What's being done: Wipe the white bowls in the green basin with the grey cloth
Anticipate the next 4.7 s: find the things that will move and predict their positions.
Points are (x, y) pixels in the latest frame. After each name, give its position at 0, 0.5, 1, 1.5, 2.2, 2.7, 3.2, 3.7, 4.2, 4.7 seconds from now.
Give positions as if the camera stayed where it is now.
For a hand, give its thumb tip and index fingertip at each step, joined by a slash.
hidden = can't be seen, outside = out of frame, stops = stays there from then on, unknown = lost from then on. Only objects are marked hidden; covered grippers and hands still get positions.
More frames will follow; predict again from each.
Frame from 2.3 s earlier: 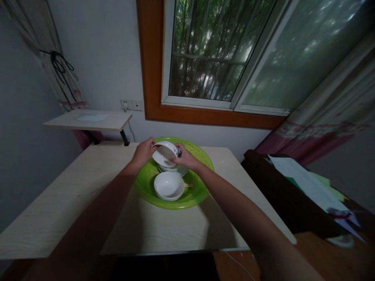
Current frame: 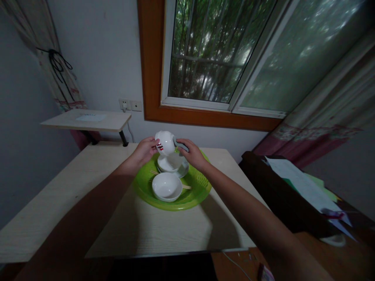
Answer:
white bowl with red and black print: (165, 143) (165, 149) (164, 152) (166, 153) (163, 154) (164, 150) (161, 154) (157, 156) (158, 155) (158, 153)
grey cloth: (175, 142) (175, 141) (175, 146) (174, 145) (168, 144) (174, 142) (167, 145) (167, 146) (169, 144) (171, 143)
left hand: (161, 141)/(162, 139) (159, 147)/(160, 144) (159, 150)/(162, 146) (161, 152)/(163, 148) (162, 151)/(164, 146) (161, 149)/(162, 146) (160, 147)/(161, 145) (158, 144)/(154, 134) (159, 144)/(157, 136) (158, 144)/(153, 138)
right hand: (178, 148)/(176, 142) (180, 148)/(175, 138) (176, 152)/(170, 143) (178, 153)/(172, 143) (175, 156)/(166, 146) (178, 154)/(172, 142) (175, 156)/(165, 147) stops

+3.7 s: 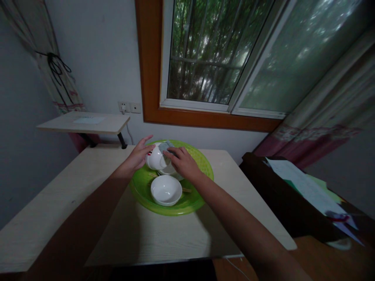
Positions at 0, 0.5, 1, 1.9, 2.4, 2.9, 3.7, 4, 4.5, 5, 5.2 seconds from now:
white bowl with red and black print: (156, 158) (156, 157) (157, 155) (157, 152) (162, 152) (164, 155) stops
grey cloth: (165, 148) (168, 146) (169, 145) (168, 145) (174, 143) (174, 143) (170, 145) (175, 142) (171, 145) (167, 147) (175, 142)
left hand: (157, 146)/(153, 135) (157, 146)/(155, 137) (156, 145)/(152, 140) (154, 144)/(149, 141) (160, 149)/(154, 144) (163, 154)/(155, 154) stops
right hand: (171, 161)/(161, 152) (173, 160)/(161, 151) (174, 160)/(162, 152) (174, 159)/(163, 151) (176, 157)/(167, 146) (176, 158)/(167, 148) (175, 160)/(165, 151) (177, 157)/(168, 149) (175, 160)/(165, 151) (173, 161)/(163, 153) (177, 157)/(169, 149)

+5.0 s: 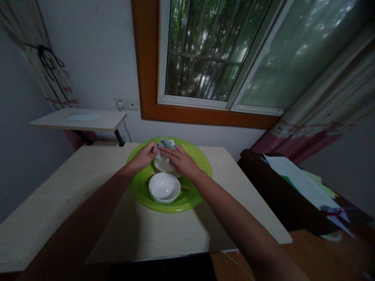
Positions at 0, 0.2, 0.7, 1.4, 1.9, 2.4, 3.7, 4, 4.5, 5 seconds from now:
white bowl with red and black print: (162, 152) (162, 152) (163, 146) (166, 150) (167, 151) (161, 147) (160, 149) (162, 148) (159, 145) (159, 145)
grey cloth: (165, 144) (173, 140) (178, 149) (180, 153) (180, 152) (179, 144) (165, 145) (172, 142) (167, 142) (169, 142)
left hand: (159, 151)/(153, 152) (159, 150)/(153, 151) (156, 146)/(149, 145) (159, 149)/(155, 140) (166, 161)/(165, 142) (162, 155)/(157, 142) (162, 157)/(160, 144) (162, 156)/(158, 143) (162, 153)/(154, 140) (162, 153)/(154, 141)
right hand: (171, 159)/(161, 151) (175, 154)/(167, 146) (172, 157)/(174, 143) (166, 162)/(171, 147) (168, 162)/(174, 147) (180, 149)/(177, 140) (172, 156)/(161, 146) (177, 152)/(169, 140) (175, 153)/(165, 144) (173, 153)/(165, 144)

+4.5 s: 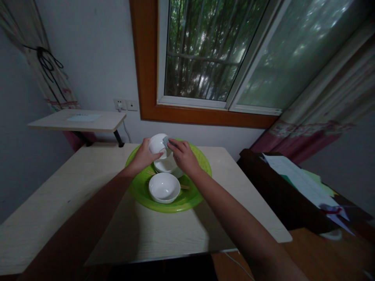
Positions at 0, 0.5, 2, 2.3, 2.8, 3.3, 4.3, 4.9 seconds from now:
white bowl with red and black print: (158, 145) (158, 145) (157, 146) (158, 146) (161, 148) (162, 148) (161, 144) (166, 149)
grey cloth: (166, 142) (168, 142) (165, 144) (169, 144) (171, 141) (170, 142) (178, 150) (180, 150)
right hand: (175, 153)/(165, 144) (173, 153)/(165, 144) (170, 158)/(160, 150) (173, 154)/(164, 146) (177, 152)/(168, 140) (176, 152)/(167, 140) (169, 157)/(173, 140) (168, 159)/(172, 141)

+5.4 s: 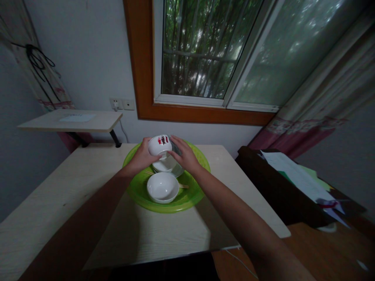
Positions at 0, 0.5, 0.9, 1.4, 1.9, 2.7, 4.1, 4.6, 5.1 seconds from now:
grey cloth: (175, 147) (173, 145) (162, 142) (163, 142) (165, 145) (163, 141) (160, 145) (159, 146) (168, 144)
right hand: (169, 152)/(167, 138) (176, 150)/(167, 138) (171, 155)/(158, 147) (171, 155)/(159, 147) (172, 154)/(160, 146) (171, 154)/(159, 145) (169, 156)/(157, 149) (169, 156)/(156, 150) (175, 153)/(164, 142)

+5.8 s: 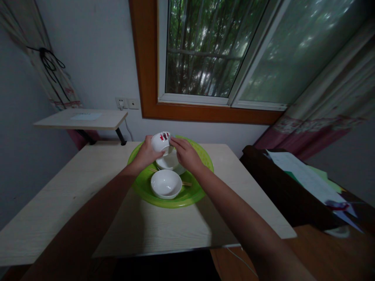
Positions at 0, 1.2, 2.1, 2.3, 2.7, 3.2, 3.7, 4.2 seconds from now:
grey cloth: (172, 142) (172, 144) (169, 140) (173, 144) (169, 145) (166, 148) (174, 147) (181, 147)
right hand: (178, 151)/(166, 142) (178, 151)/(167, 143) (176, 151)/(164, 143) (179, 149)/(168, 139) (178, 150)/(168, 137) (171, 151)/(165, 139) (170, 151)/(172, 137) (170, 152)/(175, 136)

